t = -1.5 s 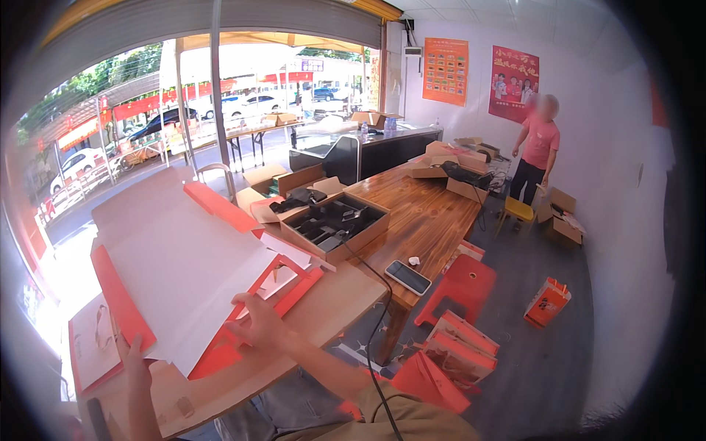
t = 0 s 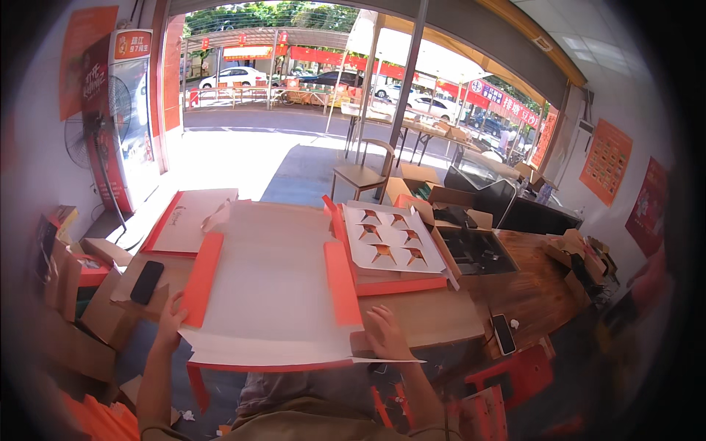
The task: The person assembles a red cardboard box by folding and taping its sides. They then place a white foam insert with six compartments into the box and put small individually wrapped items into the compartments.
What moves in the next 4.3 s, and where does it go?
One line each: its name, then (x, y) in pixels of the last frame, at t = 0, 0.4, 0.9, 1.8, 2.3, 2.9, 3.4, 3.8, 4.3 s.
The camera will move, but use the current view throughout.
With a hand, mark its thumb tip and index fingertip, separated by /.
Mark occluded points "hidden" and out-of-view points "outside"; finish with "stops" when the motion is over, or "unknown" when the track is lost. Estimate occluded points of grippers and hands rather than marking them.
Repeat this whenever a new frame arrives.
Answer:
red cardboard box with white interior: (274, 287) (251, 285) (258, 273) (258, 269) (258, 268) (258, 273) (265, 263) (293, 266) (290, 269)
left hand: (183, 311)/(181, 293) (174, 325)/(171, 308) (184, 306)/(184, 295) (230, 334)/(216, 317) (243, 331)/(236, 322) (241, 344)/(231, 343) (255, 336)/(252, 329) (277, 340)/(273, 337) (266, 337)/(259, 341)
right hand: (367, 336)/(367, 312) (353, 364)/(360, 333) (333, 330)/(333, 306) (326, 318)/(340, 304) (324, 318)/(334, 300) (324, 332)/(334, 303) (341, 296)/(351, 277) (364, 320)/(373, 305) (342, 322)/(342, 316)

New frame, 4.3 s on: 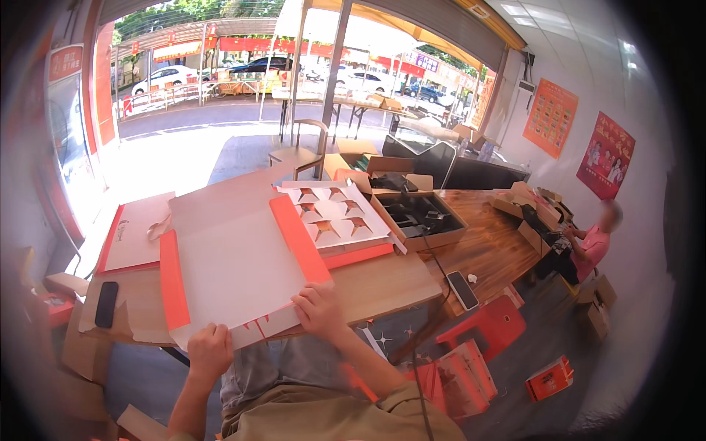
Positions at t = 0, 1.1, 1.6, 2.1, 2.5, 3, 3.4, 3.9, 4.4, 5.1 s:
red cardboard box with white interior: (237, 259) (234, 258) (234, 259) (233, 266) (233, 265) (229, 262) (227, 249) (239, 266) (237, 276) (236, 280)
flat red cardboard box blank: (340, 245) (340, 245) (340, 245) (340, 245) (340, 245) (331, 243) (327, 233) stops
left hand: (228, 332)/(223, 337) (233, 345)/(218, 331) (234, 344)/(218, 329) (231, 338)/(226, 329) (232, 338)/(225, 329) (222, 331)/(218, 320) (227, 322)/(222, 311) (258, 336)/(248, 323) (261, 366)/(249, 330) (156, 239)/(150, 235)
right hand: (298, 304)/(296, 297) (273, 332)/(278, 311) (268, 328)/(283, 315) (293, 307)/(297, 286) (338, 259)/(352, 247) (323, 266)/(342, 242) (324, 254)/(338, 233) (320, 286)/(322, 272) (308, 310)/(314, 289) (303, 225)/(302, 217)

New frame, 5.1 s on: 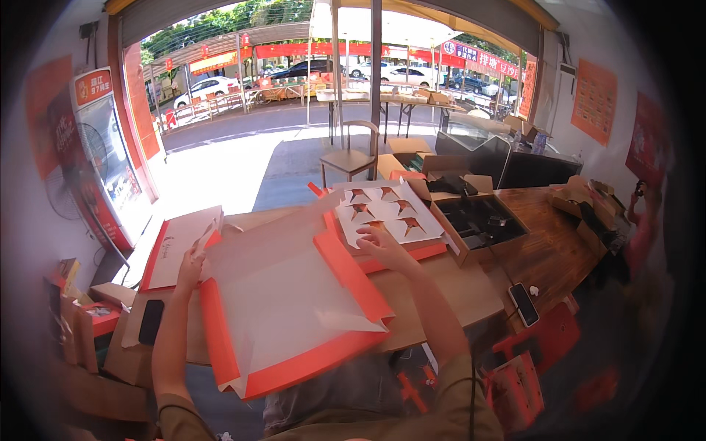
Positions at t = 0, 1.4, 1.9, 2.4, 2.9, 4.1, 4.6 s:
red cardboard box with white interior: (287, 298) (285, 333) (296, 321) (296, 319) (297, 323) (327, 329) (316, 335)
left hand: (203, 255)/(197, 250) (226, 287)/(223, 274) (223, 287)/(222, 277) (221, 286)/(221, 276) (217, 292)/(220, 275) (220, 264)/(221, 244) (260, 385)/(251, 348)
right hand: (358, 241)/(357, 231) (310, 265)/(314, 254) (315, 266)/(310, 255) (320, 269)/(311, 258) (309, 270)/(307, 252) (399, 286)/(406, 274) (396, 304)/(406, 289)

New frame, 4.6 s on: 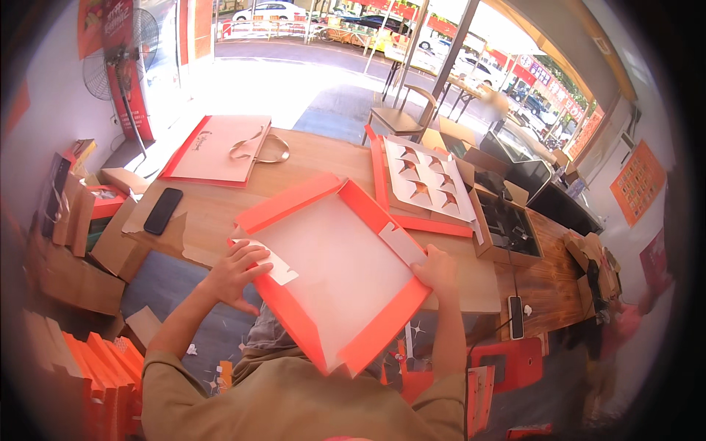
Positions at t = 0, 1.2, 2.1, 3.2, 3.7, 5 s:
red cardboard box with white interior: (334, 270) (319, 283) (320, 286) (320, 285) (319, 285) (310, 258)
left hand: (264, 306)/(268, 264) (289, 213)/(295, 209) (289, 207)/(298, 202) (303, 215)/(307, 214) (303, 220)/(308, 212) (247, 216)/(247, 186)
right hand: (413, 267)/(426, 257) (383, 289)/(395, 246) (355, 229)/(344, 217) (343, 221)/(339, 219) (347, 221)/(342, 217) (378, 266)/(388, 237)

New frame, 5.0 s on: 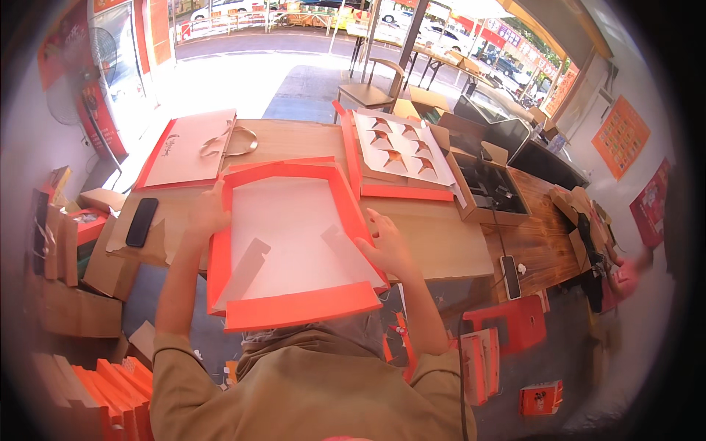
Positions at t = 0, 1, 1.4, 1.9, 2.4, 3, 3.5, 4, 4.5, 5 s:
red cardboard box with white interior: (292, 243) (289, 242) (288, 242) (287, 243) (286, 242) (289, 244) (288, 245) (289, 246) (290, 239) (295, 228)
left hand: (224, 211)/(220, 180) (260, 279)/(256, 272) (271, 284)/(265, 279) (266, 295)/(269, 280) (230, 341)/(231, 294) (242, 348)/(238, 313) (244, 336)/(249, 317) (250, 334)/(234, 315) (245, 321)/(226, 303) (258, 305)/(255, 272)
right hand: (361, 242)/(369, 211) (349, 280)/(332, 271) (340, 284)/(332, 281) (340, 289)/(340, 285) (362, 316)/(371, 286) (352, 330)/(352, 300) (354, 324)/(347, 306) (351, 327)/(355, 307) (355, 306)/(362, 291) (347, 301)/(348, 271)

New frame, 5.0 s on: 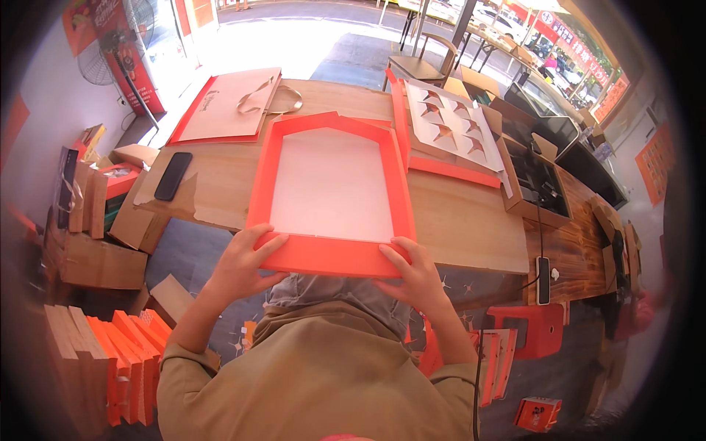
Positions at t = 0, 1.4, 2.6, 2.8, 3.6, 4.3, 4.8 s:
red cardboard box with white interior: (333, 193) (334, 188) (337, 188) (338, 190) (337, 197) (335, 233) (332, 238)
left hand: (285, 271)/(285, 235) (287, 271)/(287, 241) (301, 267)/(296, 250) (295, 265)/(286, 250) (286, 275)/(284, 257) (302, 145)/(295, 139) (294, 147)/(293, 143)
right hand: (378, 277)/(384, 245) (364, 274)/(350, 236) (352, 272)/(368, 253) (365, 271)/(375, 247) (376, 275)/(395, 266) (381, 318)/(400, 313) (397, 321)/(404, 291)

